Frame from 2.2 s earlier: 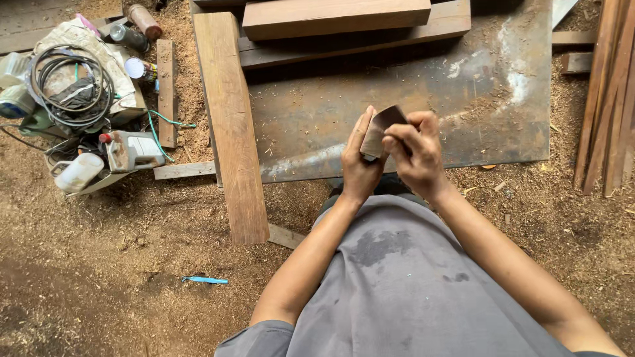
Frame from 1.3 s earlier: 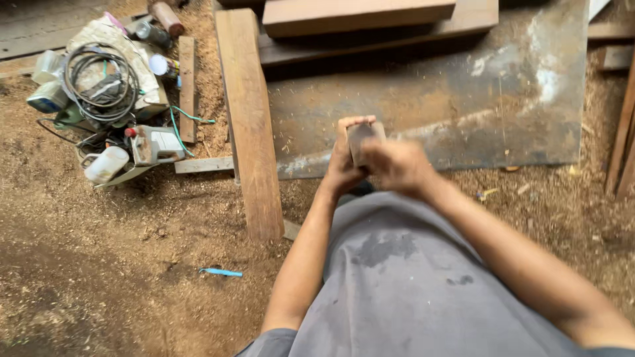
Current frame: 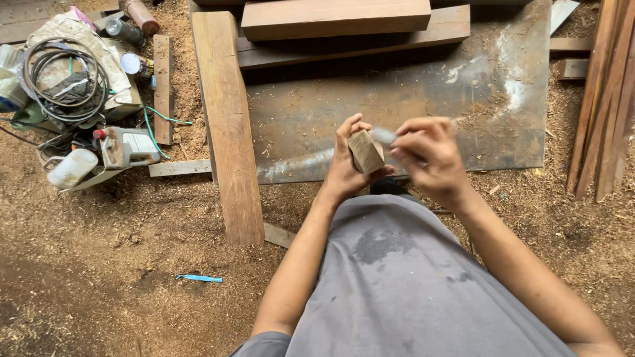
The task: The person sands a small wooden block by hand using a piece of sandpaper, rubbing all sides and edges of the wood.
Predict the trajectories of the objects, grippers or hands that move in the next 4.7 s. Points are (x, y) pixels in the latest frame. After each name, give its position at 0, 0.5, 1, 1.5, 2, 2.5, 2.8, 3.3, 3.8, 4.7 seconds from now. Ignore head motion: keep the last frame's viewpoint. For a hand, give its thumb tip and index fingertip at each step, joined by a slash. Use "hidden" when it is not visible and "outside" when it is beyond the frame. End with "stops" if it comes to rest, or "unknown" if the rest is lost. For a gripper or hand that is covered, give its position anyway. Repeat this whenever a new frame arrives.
small wooden block: (365, 152) (346, 156) (363, 146) (361, 158) (367, 145) (365, 150) (364, 151) (366, 146) (364, 147) (363, 156)
piece of dark sandpaper: (385, 137) (353, 150) (336, 157) (360, 134) (347, 154) (352, 144) (355, 135) (341, 149) (340, 149) (355, 145)
left hand: (392, 175)/(360, 117) (348, 172)/(328, 145) (321, 148)/(326, 139) (334, 161)/(333, 148) (334, 155)/(338, 153) (329, 160)/(336, 157) (326, 163)/(334, 159) (322, 162)/(331, 159) (321, 163)/(329, 160) (318, 169)/(328, 164)
right hand: (395, 153)/(395, 147) (367, 162)/(365, 151) (344, 176)/(341, 167) (360, 135)/(358, 132) (362, 168)/(357, 161) (357, 149)/(353, 148) (355, 140)/(353, 136) (355, 167)/(351, 160) (352, 163)/(349, 154) (357, 153)/(354, 148)

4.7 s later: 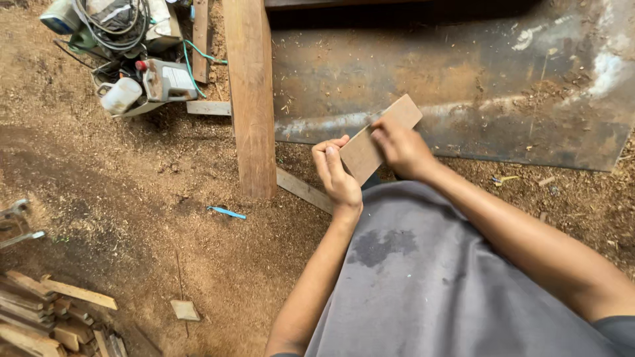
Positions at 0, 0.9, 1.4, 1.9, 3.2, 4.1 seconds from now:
small wooden block: (377, 141) (379, 132) (372, 143) (369, 146) (353, 137) (370, 144)
piece of dark sandpaper: (375, 124) (343, 147) (380, 115) (378, 117) (367, 112) (387, 117)
left hand: (326, 150)/(338, 145) (327, 142)/(338, 140) (324, 149)/(335, 145) (326, 145)/(338, 141) (343, 158)/(322, 129) (358, 170)/(344, 107)
right hand: (375, 134)/(375, 127) (361, 164)/(357, 152) (385, 117)/(387, 111) (378, 120)/(379, 117) (369, 128)/(373, 120) (380, 120)/(380, 120)

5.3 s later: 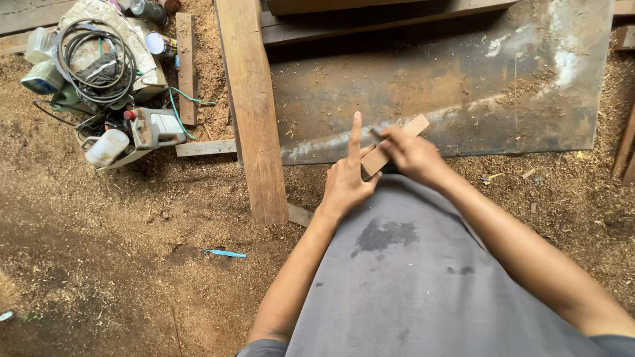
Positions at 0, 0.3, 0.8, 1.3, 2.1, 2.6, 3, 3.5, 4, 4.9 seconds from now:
small wooden block: (391, 148) (396, 142) (398, 139) (385, 142) (391, 139) (386, 151) (385, 153) (382, 152) (383, 153) (382, 158)
piece of dark sandpaper: (378, 135) (377, 145) (378, 150) (390, 129) (372, 147) (401, 136) (378, 152) (377, 150) (377, 155) (414, 149)
left hand: (375, 174)/(355, 115) (380, 173)/(359, 113) (376, 172)/(355, 111) (380, 163)/(337, 112) (381, 166)/(341, 115) (381, 174)/(343, 124) (364, 183)/(350, 124) (370, 171)/(359, 133) (363, 168)/(359, 148) (368, 179)/(359, 154)
right hand: (385, 148)/(384, 140) (391, 158)/(385, 144) (396, 168)/(390, 156) (401, 139)/(397, 133) (393, 158)/(387, 153) (403, 148)/(401, 150) (384, 173)/(386, 163) (381, 173)/(370, 130) (380, 177)/(367, 136) (404, 172)/(407, 131)

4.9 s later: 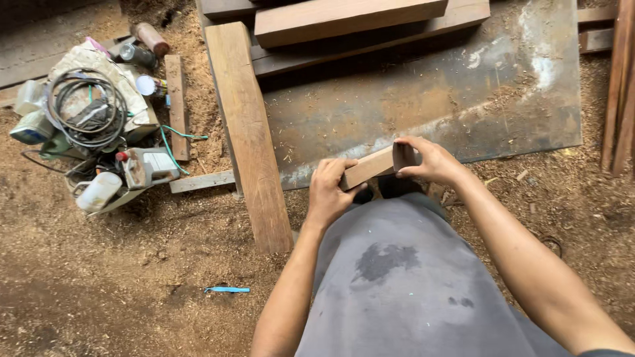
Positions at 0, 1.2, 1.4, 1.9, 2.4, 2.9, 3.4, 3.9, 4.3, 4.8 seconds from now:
small wooden block: (377, 165) (384, 161) (391, 152) (391, 165) (379, 169) (383, 169) (386, 167) (389, 164) (386, 160) (381, 154)
piece of dark sandpaper: (404, 156) (401, 167) (419, 145) (403, 158) (390, 159) (393, 162) (379, 164) (407, 163) (396, 159) (428, 149)
left hand: (366, 186)/(355, 163) (395, 171)/(393, 145) (397, 173)/(393, 139) (414, 167)/(413, 151) (397, 182)/(395, 163) (400, 180)/(398, 153) (398, 173)/(397, 150) (397, 174)/(401, 151) (408, 176)/(409, 155) (392, 170)/(394, 138)
right hand: (397, 178)/(395, 140) (427, 174)/(400, 137) (405, 183)/(409, 123) (391, 193)/(395, 125) (386, 187)/(379, 128) (385, 188)/(379, 135) (376, 188)/(365, 140) (396, 190)/(390, 139) (390, 187)/(381, 133) (434, 151)/(422, 123)

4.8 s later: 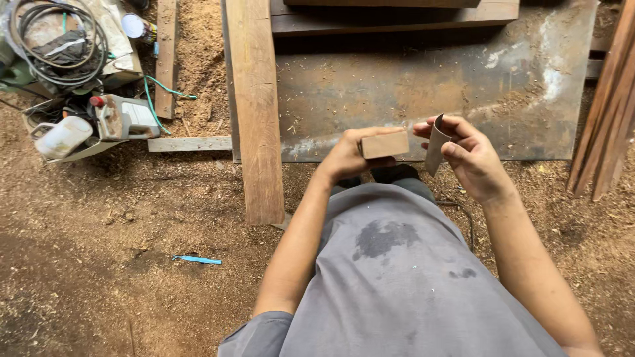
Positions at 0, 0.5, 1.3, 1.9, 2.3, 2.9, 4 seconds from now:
small wooden block: (384, 145) (379, 148) (372, 153) (336, 157) (333, 162) (357, 162) (379, 153)
piece of dark sandpaper: (437, 145) (382, 161) (394, 139) (367, 150) (365, 163) (415, 143) (391, 149)
left hand: (392, 162)/(399, 130) (394, 171)/(401, 144) (378, 161)/(378, 140) (346, 167)/(348, 146) (348, 164)/(351, 147) (366, 173)/(367, 150) (373, 159)/(371, 136)
right hand: (445, 147)/(433, 119) (376, 185)/(371, 132) (387, 172)/(385, 121) (364, 166)/(360, 127) (358, 187)/(356, 134) (439, 151)/(414, 115) (393, 173)/(382, 125)

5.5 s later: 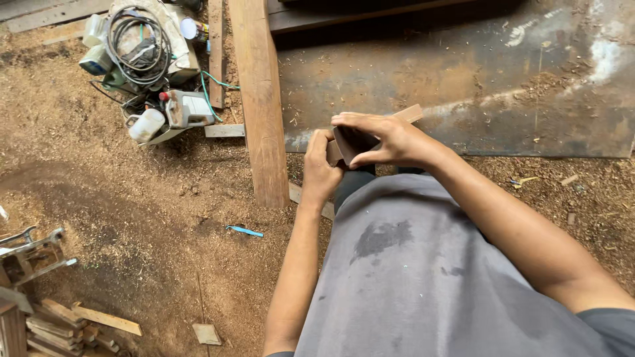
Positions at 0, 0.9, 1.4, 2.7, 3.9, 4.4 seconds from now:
small wooden block: (369, 139) (359, 138) (358, 139) (354, 142) (374, 129) (364, 140)
piece of dark sandpaper: (352, 144) (377, 129) (360, 141) (364, 135) (355, 154) (357, 142)
right hand: (357, 166)/(341, 120) (373, 147)/(361, 106) (363, 162)/(347, 116) (363, 156)/(353, 108) (361, 177)/(346, 130) (357, 163)/(342, 119)

